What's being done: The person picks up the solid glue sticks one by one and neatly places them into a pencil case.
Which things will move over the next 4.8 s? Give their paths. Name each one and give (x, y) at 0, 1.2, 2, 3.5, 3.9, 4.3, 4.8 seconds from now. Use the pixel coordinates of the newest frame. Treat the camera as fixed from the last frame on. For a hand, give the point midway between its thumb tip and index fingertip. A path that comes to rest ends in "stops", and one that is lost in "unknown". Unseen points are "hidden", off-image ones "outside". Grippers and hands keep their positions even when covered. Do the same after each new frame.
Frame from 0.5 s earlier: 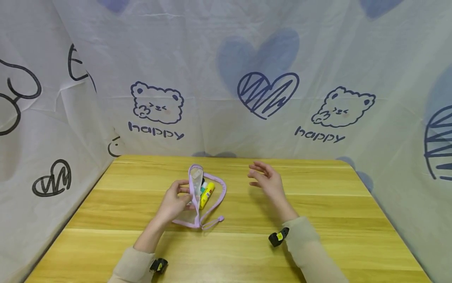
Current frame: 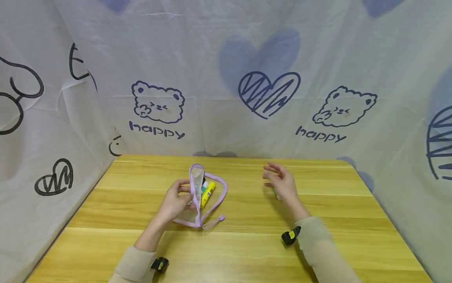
white and green glue stick: (276, 194) (276, 194) (269, 189) (258, 183) (248, 184) (237, 187) (226, 190)
right hand: (263, 166) (270, 180) (264, 186) (256, 178) (246, 179) (237, 181) (226, 183)

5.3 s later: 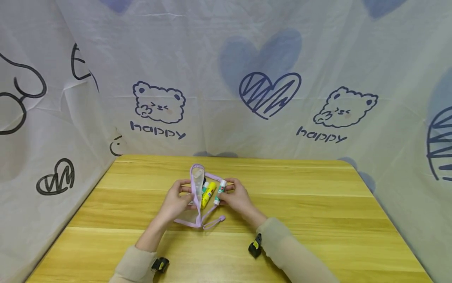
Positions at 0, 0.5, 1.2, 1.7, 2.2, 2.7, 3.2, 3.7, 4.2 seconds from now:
white and green glue stick: (220, 193) (215, 195) (212, 196) (210, 196) (211, 196) (214, 196) stops
left hand: (193, 186) (193, 186) (193, 186) (194, 186) (198, 187) (207, 191) (215, 197) (217, 200) (215, 202)
right hand: (220, 185) (216, 188) (213, 190) (213, 189) (214, 190) (220, 186) (225, 176) (221, 181) (220, 183)

